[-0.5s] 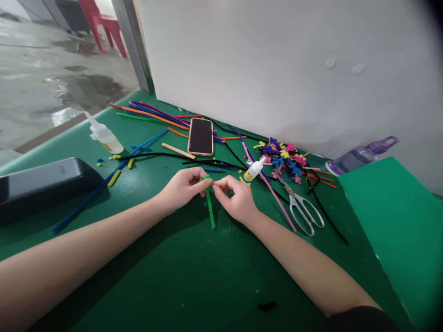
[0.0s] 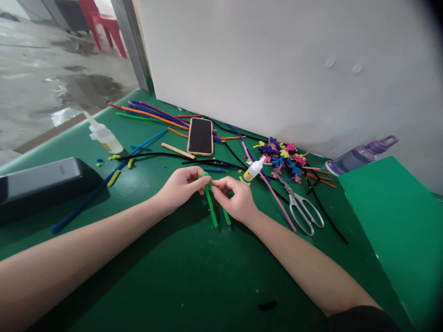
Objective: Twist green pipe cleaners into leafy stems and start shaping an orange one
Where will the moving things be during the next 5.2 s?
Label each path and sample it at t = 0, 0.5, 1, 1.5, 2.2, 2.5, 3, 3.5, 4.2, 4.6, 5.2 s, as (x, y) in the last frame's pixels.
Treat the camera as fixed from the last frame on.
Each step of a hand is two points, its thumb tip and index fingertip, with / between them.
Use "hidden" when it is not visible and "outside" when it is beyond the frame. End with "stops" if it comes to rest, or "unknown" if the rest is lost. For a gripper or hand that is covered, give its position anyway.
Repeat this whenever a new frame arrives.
right hand: (214, 189)/(212, 187) (213, 192)/(208, 179) (214, 191)/(209, 187) (218, 182)/(211, 184) (215, 187)/(203, 193) (213, 191)/(208, 196) (210, 190)/(213, 196) (212, 186)/(211, 194) (213, 183)/(211, 195) (214, 182)/(213, 192) (211, 190)/(216, 197)

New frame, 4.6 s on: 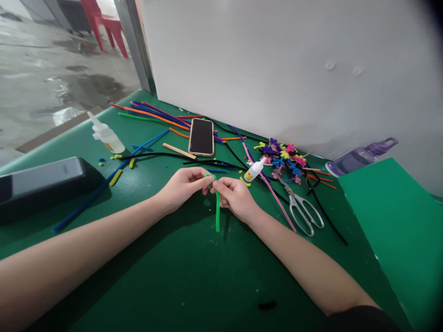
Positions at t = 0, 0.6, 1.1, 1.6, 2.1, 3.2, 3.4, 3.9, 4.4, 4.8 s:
green pipe cleaner: (217, 193) (213, 186) (212, 183) (218, 196) (216, 193) (211, 185) (212, 182) (211, 185) (209, 186) (213, 188)
left hand: (215, 179)/(213, 185) (215, 180)/(207, 188) (210, 172)/(214, 180) (214, 186)/(216, 188) (214, 180)/(210, 186) (212, 175)/(208, 183) (211, 173)/(208, 180) (214, 174)/(210, 183) (214, 178)/(210, 183) (216, 181)/(210, 186)
right hand: (215, 182)/(214, 192) (213, 190)/(217, 197) (217, 189)/(218, 195) (215, 187)/(214, 197) (213, 186)/(212, 193) (214, 185)/(211, 189) (218, 184)/(216, 187) (218, 185)/(216, 187) (219, 183)/(216, 183) (220, 182)/(218, 183)

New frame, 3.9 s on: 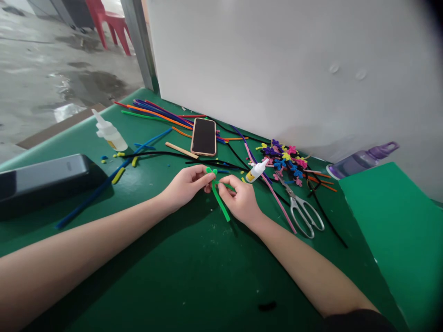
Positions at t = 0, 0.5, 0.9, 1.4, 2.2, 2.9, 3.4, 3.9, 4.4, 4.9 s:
right hand: (221, 185)/(218, 187) (221, 183)/(218, 183) (223, 182)/(220, 183) (216, 187)/(212, 188) (222, 184)/(222, 185) (222, 184)/(223, 183) (221, 189)/(219, 189) (219, 190)/(214, 188) (223, 186)/(215, 188) (214, 191)/(210, 195)

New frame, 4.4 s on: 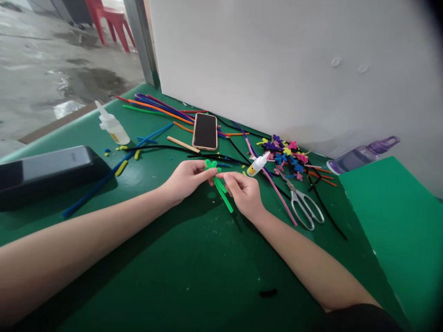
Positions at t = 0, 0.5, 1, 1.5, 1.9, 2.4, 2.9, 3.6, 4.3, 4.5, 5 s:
green pipe cleaner: (217, 180) (217, 184) (215, 174) (219, 176) (217, 176) (214, 169) (216, 174) (214, 178) (214, 176) (214, 175) (214, 169)
left hand: (219, 171)/(213, 180) (219, 174)/(217, 178) (219, 174)/(212, 182) (211, 171)/(223, 164) (219, 180)/(218, 184) (219, 175)/(212, 183) (221, 177)/(214, 184) (221, 183)/(213, 186) (219, 176)/(210, 183) stops
right hand: (226, 176)/(217, 179) (217, 181)/(213, 186) (220, 183)/(223, 191) (223, 179)/(221, 185) (220, 183)/(220, 192) (217, 183)/(215, 186) (217, 183)/(218, 191) (214, 190)/(212, 193) (221, 186)/(220, 186) (220, 186)/(220, 186) (224, 179)/(220, 179)

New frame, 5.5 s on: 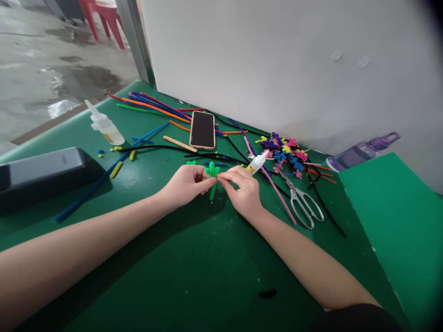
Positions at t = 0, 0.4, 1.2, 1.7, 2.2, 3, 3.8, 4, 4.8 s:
left hand: (217, 181)/(209, 187) (214, 166)/(211, 185) (216, 175)/(211, 189) (216, 176)/(211, 190) (218, 174)/(214, 183) (217, 176)/(210, 184) (215, 172)/(211, 180) (213, 168)/(211, 173) (216, 175)/(213, 181)
right hand: (221, 179)/(217, 179) (222, 174)/(218, 174) (221, 175)/(220, 175) (222, 175)/(220, 175) (223, 175)/(221, 176) (222, 178)/(221, 181) (219, 185)/(212, 182) (224, 177)/(217, 172) (216, 180)/(216, 189)

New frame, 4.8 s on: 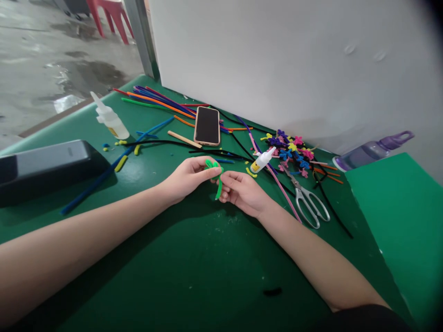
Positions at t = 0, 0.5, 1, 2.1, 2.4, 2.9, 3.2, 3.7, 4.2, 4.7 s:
green pipe cleaner: (217, 172) (217, 174) (218, 169) (215, 173) (220, 171) (215, 166) (213, 163) (217, 167) (212, 165) (208, 162)
left hand: (222, 171)/(218, 177) (221, 166)/(219, 174) (222, 172)/(221, 174) (221, 167)/(219, 171) (225, 180)/(229, 170) (222, 173)/(216, 178) (221, 167)/(213, 176) (218, 172)/(227, 163) (223, 172)/(221, 175) (219, 165)/(218, 168)

